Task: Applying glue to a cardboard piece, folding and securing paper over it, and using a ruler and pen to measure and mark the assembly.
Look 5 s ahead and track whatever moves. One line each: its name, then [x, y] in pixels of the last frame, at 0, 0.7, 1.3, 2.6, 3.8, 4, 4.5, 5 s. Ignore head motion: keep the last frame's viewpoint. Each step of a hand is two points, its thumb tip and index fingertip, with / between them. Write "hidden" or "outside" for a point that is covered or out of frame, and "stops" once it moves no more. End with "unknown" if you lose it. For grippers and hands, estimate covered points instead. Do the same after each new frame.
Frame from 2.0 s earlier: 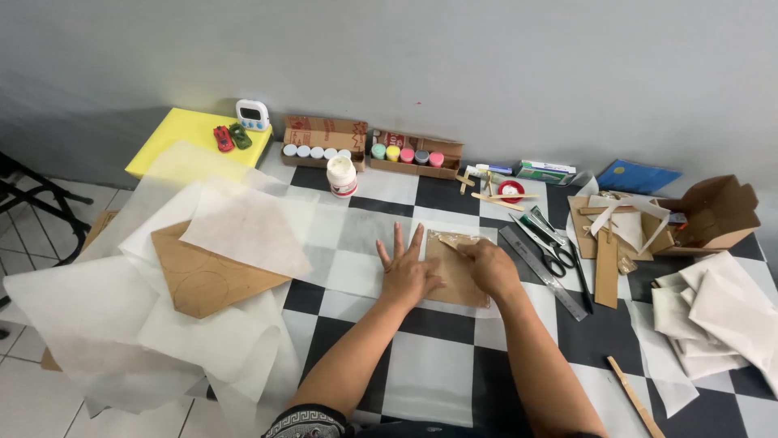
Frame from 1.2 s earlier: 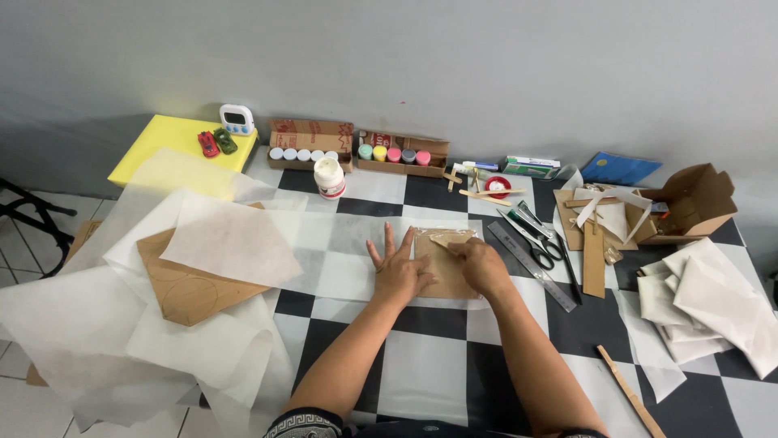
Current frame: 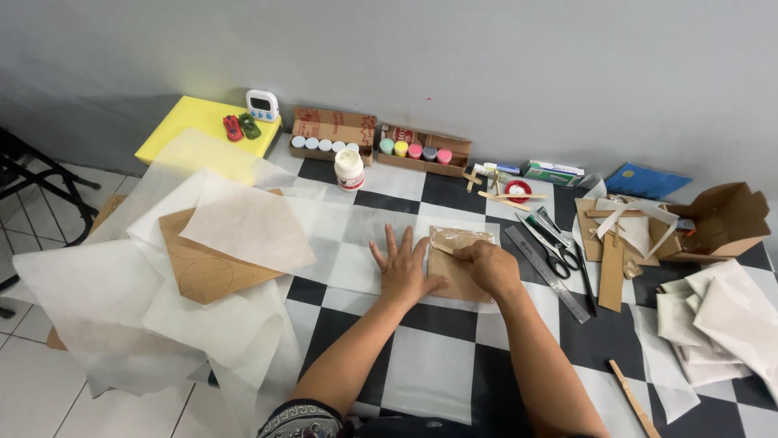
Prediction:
wooden glue spreader stick: [450, 252] [447, 258] [445, 275] [450, 239] [448, 290] [447, 286] [449, 291] [445, 284]
left hand: [452, 283]/[425, 239] [441, 292]/[408, 242] [442, 291]/[410, 243] [443, 292]/[409, 243] [441, 258]/[411, 219] stops
right hand: [469, 262]/[457, 255] [462, 272]/[456, 266] [464, 286]/[454, 278] [466, 249]/[457, 242] [465, 298]/[459, 294] [464, 289]/[458, 289] [468, 301]/[461, 298] [460, 292]/[453, 284]

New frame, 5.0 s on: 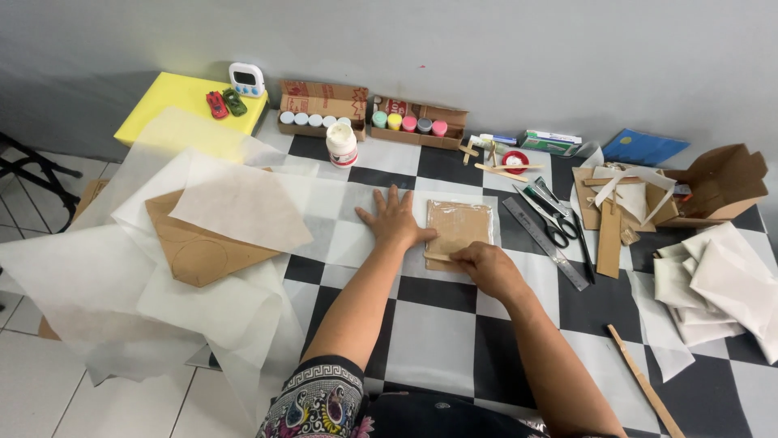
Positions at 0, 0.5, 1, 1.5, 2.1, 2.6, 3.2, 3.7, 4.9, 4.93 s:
wooden glue spreader stick: [445, 258] [448, 185] [356, 140] [429, 169] [452, 253] [454, 261] [454, 249] [461, 265] [449, 262] [449, 263]
right hand: [460, 265]/[453, 258] [470, 194]/[460, 188] [362, 132]/[354, 124] [445, 157]/[448, 148] [474, 253]/[468, 246] [481, 265]/[466, 259] [479, 253]/[466, 247] [481, 270]/[469, 264] [475, 276]/[460, 268] [475, 277]/[460, 270]

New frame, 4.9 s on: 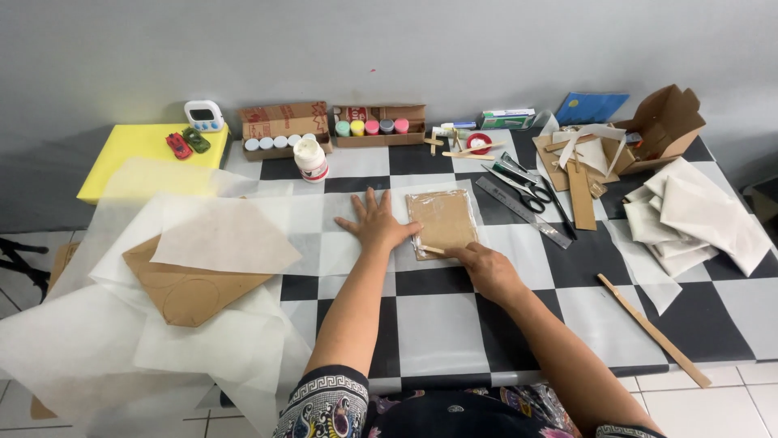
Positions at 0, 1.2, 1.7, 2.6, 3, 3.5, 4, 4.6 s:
wooden glue spreader stick: [438, 251] [464, 251] [474, 246] [480, 251] [435, 255] [440, 249] [440, 256] [486, 251]
right hand: [464, 258]/[449, 256] [493, 253]/[479, 251] [490, 248]/[481, 245] [505, 253]/[494, 253] [457, 258]/[449, 261] [457, 249]/[451, 248] [464, 255]/[457, 260] [513, 252]/[503, 258]

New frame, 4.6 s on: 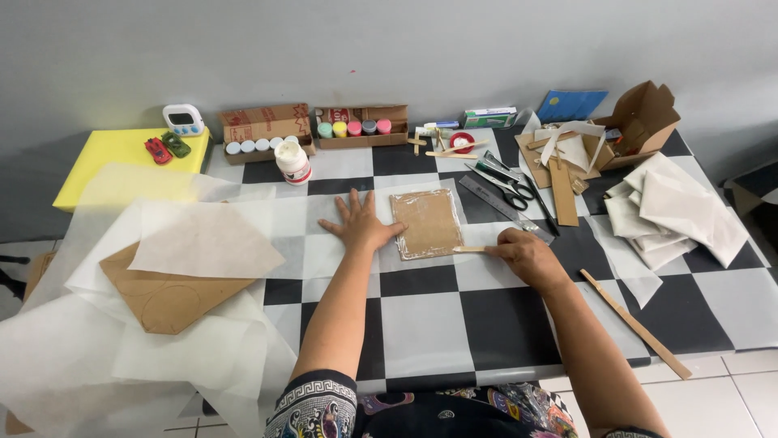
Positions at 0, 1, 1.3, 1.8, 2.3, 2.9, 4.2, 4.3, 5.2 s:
wooden glue spreader stick: [473, 249] [304, 147] [285, 145] [294, 157] stops
left hand: [406, 225]/[369, 194] [404, 224]/[376, 193] [386, 222]/[370, 196] [405, 221]/[370, 192] stops
right hand: [499, 250]/[490, 255] [324, 146]/[314, 145] [296, 154]/[289, 159] [427, 155]/[421, 140] [489, 212]/[486, 204] [469, 218]/[475, 197] [468, 212]/[469, 209] stops

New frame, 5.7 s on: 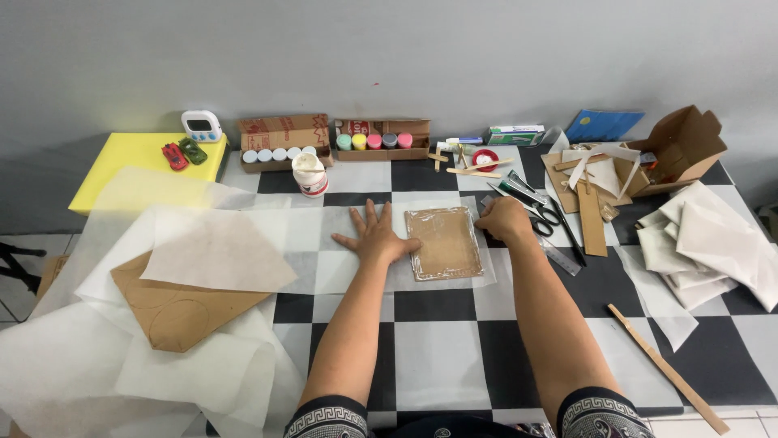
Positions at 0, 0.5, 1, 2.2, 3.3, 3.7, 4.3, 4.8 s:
metal ruler: [542, 245] [542, 245] [542, 245] [542, 245] [542, 245] [542, 245] [542, 245] [529, 217]
left hand: [425, 244]/[384, 206] [423, 244]/[384, 206] [424, 244]/[384, 205] [423, 245]/[385, 206] [438, 246]/[441, 233] [456, 241]/[461, 236] [458, 241]/[460, 241] [467, 245]/[460, 244]
right hand: [481, 225]/[484, 219] [486, 219]/[482, 221] [482, 229]/[480, 219] [474, 238]/[472, 230] [469, 242]/[472, 235] [468, 243]/[472, 226] [536, 213]/[531, 206] [527, 226]/[531, 225]

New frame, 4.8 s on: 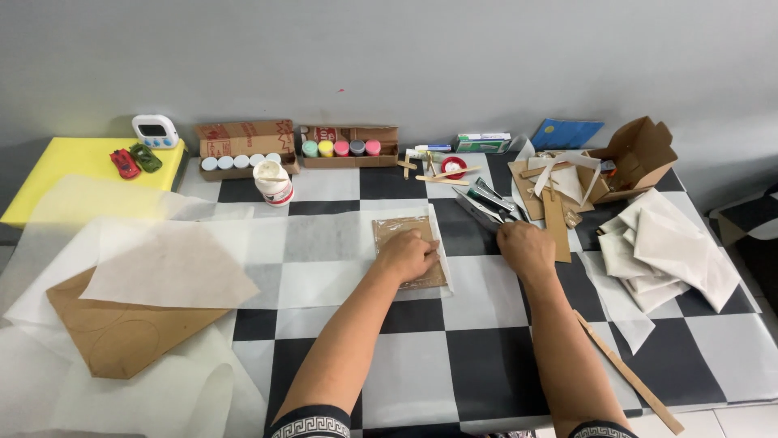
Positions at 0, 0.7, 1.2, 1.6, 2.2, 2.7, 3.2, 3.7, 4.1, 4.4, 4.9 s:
metal ruler: [496, 231] [479, 234] [477, 216] [480, 233] [487, 245] [493, 265] [495, 279] [496, 278] [501, 281] [504, 278] [505, 286]
left hand: [438, 256]/[432, 255] [434, 258]/[431, 256] [434, 258]/[433, 256] [434, 259]/[430, 258] [431, 260]/[428, 258] [434, 262]/[439, 225] [434, 248]/[436, 244] stops
right hand: [497, 235]/[501, 234] [479, 230]/[470, 222] [470, 211]/[462, 207] [462, 220]/[464, 216] [470, 236]/[464, 226] [472, 253]/[466, 244] [466, 268]/[463, 258] [475, 271]/[471, 261] [480, 271]/[476, 262] [484, 271]/[481, 262] [481, 280]/[476, 271]

